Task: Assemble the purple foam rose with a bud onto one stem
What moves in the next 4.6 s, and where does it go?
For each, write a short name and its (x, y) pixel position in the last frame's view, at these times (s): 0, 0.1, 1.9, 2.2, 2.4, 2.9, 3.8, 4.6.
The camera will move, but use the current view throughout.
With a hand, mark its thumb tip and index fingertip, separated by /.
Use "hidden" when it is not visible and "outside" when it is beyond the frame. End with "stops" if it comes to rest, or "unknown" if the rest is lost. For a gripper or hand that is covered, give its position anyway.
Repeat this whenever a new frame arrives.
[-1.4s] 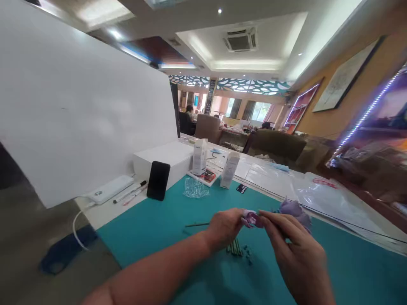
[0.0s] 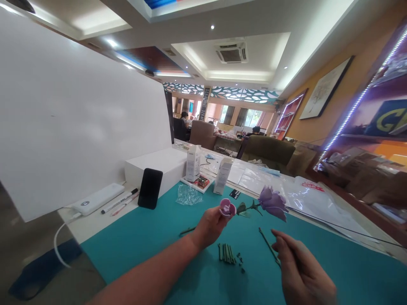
purple foam rose with bud on green stem: (253, 206) (255, 208) (236, 207) (235, 207) (234, 209) (238, 231) (252, 261) (242, 236)
left hand: (232, 213)/(233, 219) (233, 214)/(234, 217) (220, 211)/(216, 214) (220, 211)/(215, 215) (219, 212)/(213, 216) (218, 231)/(217, 227) (222, 247)/(223, 242) (217, 230)/(214, 226)
right hand: (278, 240)/(272, 233) (302, 239)/(295, 234) unknown

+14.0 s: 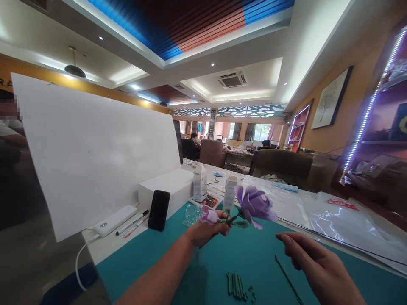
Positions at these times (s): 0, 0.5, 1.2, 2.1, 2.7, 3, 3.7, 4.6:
purple foam rose with bud on green stem: (239, 214) (249, 208) (274, 216) (296, 230) (285, 231) (289, 238) (288, 241) (286, 238)
left hand: (232, 230)/(226, 222) (250, 220)/(247, 223) (277, 230)/(277, 231) (288, 239)/(291, 231) (292, 249)/(293, 249) (293, 254)/(289, 257) (293, 255)/(288, 257) (284, 239)/(283, 243)
right hand: (284, 236)/(276, 239) (241, 243)/(237, 242) (260, 250)/(261, 258) (277, 269)/(270, 259) (275, 271)/(270, 273) (273, 269)/(270, 282) (274, 268)/(269, 274) (274, 267)/(267, 270)

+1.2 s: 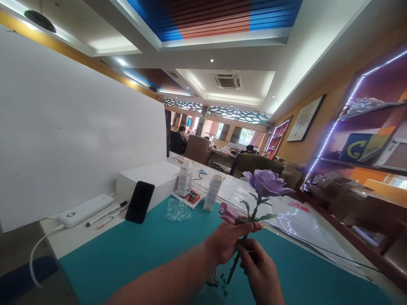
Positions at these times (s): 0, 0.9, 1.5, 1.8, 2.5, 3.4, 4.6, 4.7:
purple foam rose with bud on green stem: (254, 214) (269, 226) (261, 227) (263, 233) (262, 235) (260, 233) (256, 229) (258, 230)
left hand: (257, 226)/(255, 227) (263, 234)/(266, 227) (267, 242)/(266, 242) (266, 246)/(261, 249) (266, 247)/(260, 249) (260, 234)/(258, 237) (264, 244)/(261, 247) (265, 245)/(262, 245)
right hand: (239, 243)/(237, 250) (250, 259)/(244, 251) (248, 260)/(243, 262) (246, 259)/(242, 270) (247, 258)/(241, 264) (247, 257)/(240, 260) (245, 259)/(238, 260) (245, 260)/(239, 261)

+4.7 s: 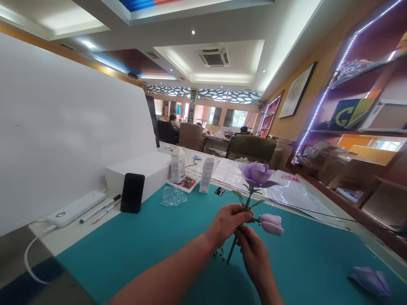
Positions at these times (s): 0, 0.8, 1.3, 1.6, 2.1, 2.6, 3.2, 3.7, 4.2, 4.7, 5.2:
purple foam rose with bud on green stem: (247, 203) (251, 201) (249, 200) (249, 204) (242, 199) (249, 211) (250, 218) (247, 212) (239, 207) (221, 197) (219, 195)
left hand: (252, 215)/(251, 216) (250, 219)/(256, 214) (249, 216)/(254, 216) (238, 206)/(238, 204) (242, 212)/(245, 214) (246, 224)/(249, 227) (248, 222)/(244, 227) (244, 219)/(240, 227) (237, 214)/(235, 224) (219, 201)/(223, 211) (217, 200)/(223, 208)
right hand: (237, 231)/(232, 233) (237, 231)/(235, 237) (234, 231)/(232, 231) (235, 231)/(232, 228) (241, 231)/(241, 226) (250, 228)/(252, 230) (250, 230)/(251, 234) (251, 230)/(250, 226) (260, 232)/(259, 222) (252, 209)/(237, 206) (237, 207)/(232, 208)

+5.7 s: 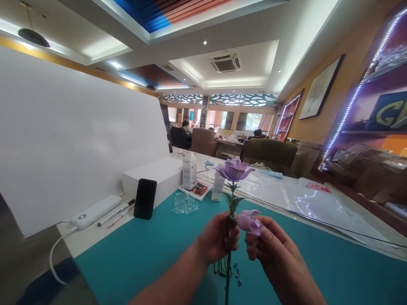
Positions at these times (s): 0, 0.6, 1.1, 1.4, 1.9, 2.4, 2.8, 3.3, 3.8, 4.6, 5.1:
purple foam rose with bud on green stem: (233, 206) (234, 207) (235, 208) (235, 204) (252, 212) (278, 232) (388, 265) outside outside outside outside
left hand: (232, 212)/(238, 221) (232, 214)/(235, 227) (233, 215)/(236, 227) (233, 211)/(241, 218) (255, 220)/(259, 227) (287, 244)/(290, 245) (262, 241)/(266, 247) (243, 231)/(244, 239) (242, 233)/(242, 240) (244, 235)/(243, 244) (245, 236)/(244, 247)
right hand: (261, 227)/(249, 224) (266, 229)/(261, 214) (262, 230)/(255, 217) (269, 231)/(261, 230) (261, 270)/(251, 265) unknown

